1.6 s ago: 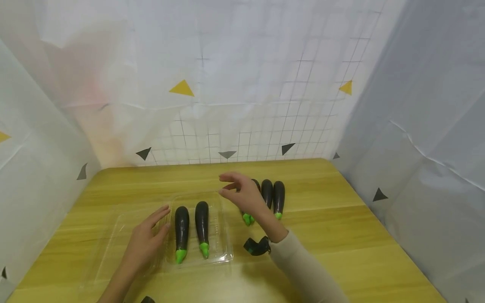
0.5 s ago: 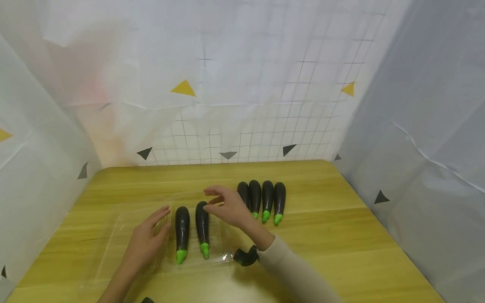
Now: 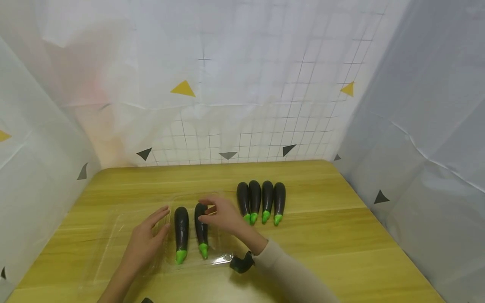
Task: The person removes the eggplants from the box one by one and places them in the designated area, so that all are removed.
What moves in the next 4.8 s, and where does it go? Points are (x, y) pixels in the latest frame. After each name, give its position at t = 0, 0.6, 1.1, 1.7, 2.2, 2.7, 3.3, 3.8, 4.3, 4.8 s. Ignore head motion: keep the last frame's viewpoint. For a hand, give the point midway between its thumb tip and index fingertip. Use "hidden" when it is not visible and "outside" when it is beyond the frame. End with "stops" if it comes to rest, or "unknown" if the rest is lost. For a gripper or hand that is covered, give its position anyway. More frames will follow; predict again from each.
dark purple eggplant with green stem: (202, 229) (197, 229) (202, 228) (202, 223) (201, 222) (203, 220) (205, 219) (212, 215) (220, 206) (228, 199)
right hand: (203, 210) (198, 220) (199, 226) (200, 218) (202, 214) (204, 210) (205, 209) (213, 205) (224, 196) (231, 189)

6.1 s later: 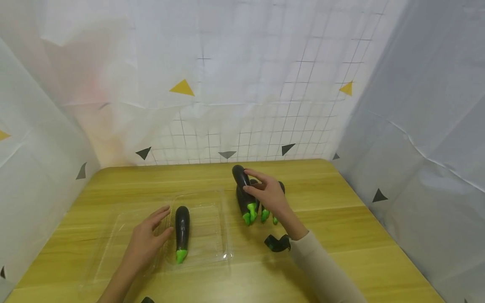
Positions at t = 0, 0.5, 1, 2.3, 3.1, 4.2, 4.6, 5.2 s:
dark purple eggplant with green stem: (245, 189) (255, 187) (261, 184) (274, 184) (281, 185) (287, 186) (289, 188) (292, 190)
right hand: (249, 178) (259, 176) (266, 174) (279, 173) (287, 175) (293, 177) (295, 178) (298, 181)

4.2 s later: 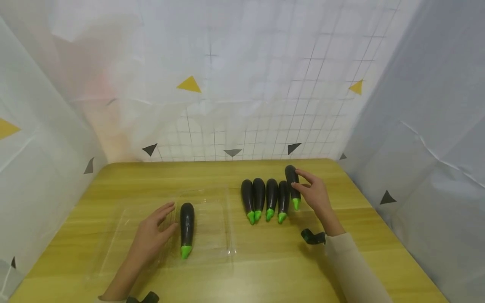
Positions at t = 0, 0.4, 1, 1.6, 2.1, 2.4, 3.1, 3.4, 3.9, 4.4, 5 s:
dark purple eggplant with green stem: (293, 186) (295, 188) (297, 190) (296, 195) (295, 197) stops
right hand: (299, 176) (301, 178) (304, 181) (301, 186) (299, 187) (299, 188) (300, 188) (301, 189) (303, 187) (306, 182) (296, 176)

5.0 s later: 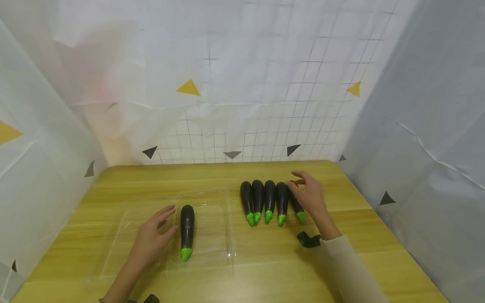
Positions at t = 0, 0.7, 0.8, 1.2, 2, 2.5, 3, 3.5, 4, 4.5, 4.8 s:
right hand: (295, 177) (273, 180) (271, 180) (255, 179) (229, 189) (223, 191) (218, 190) (210, 193) (202, 195) (195, 197) (191, 202)

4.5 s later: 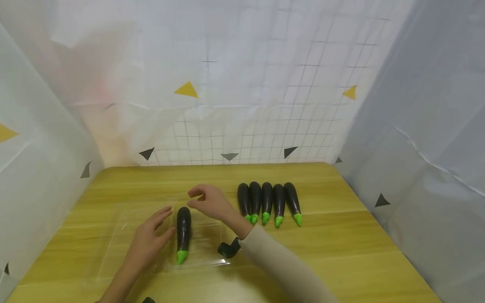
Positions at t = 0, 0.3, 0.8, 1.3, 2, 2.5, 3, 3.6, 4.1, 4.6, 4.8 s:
dark purple eggplant with green stem: (183, 233) (183, 233) (184, 234) (184, 234) (192, 229) (190, 229) (190, 227) (190, 225) (193, 222) (196, 219) (196, 220)
right hand: (192, 199) (188, 204) (187, 212) (186, 216) (189, 210) (188, 208) (189, 208) (188, 205) (191, 202) (195, 197) (196, 198)

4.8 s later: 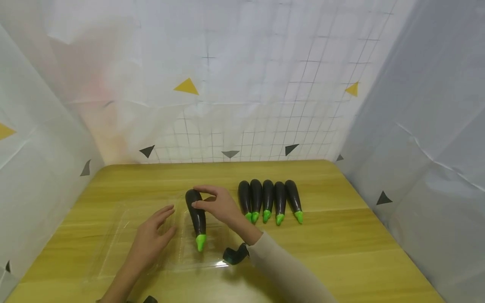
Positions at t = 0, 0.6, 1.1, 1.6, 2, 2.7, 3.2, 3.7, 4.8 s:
dark purple eggplant with green stem: (197, 218) (204, 218) (211, 216) (221, 211) (225, 209) (236, 204) (241, 202) (246, 199) (260, 194)
right hand: (197, 196) (205, 195) (212, 193) (223, 189) (227, 187) (239, 182) (245, 181) (250, 178) (265, 174)

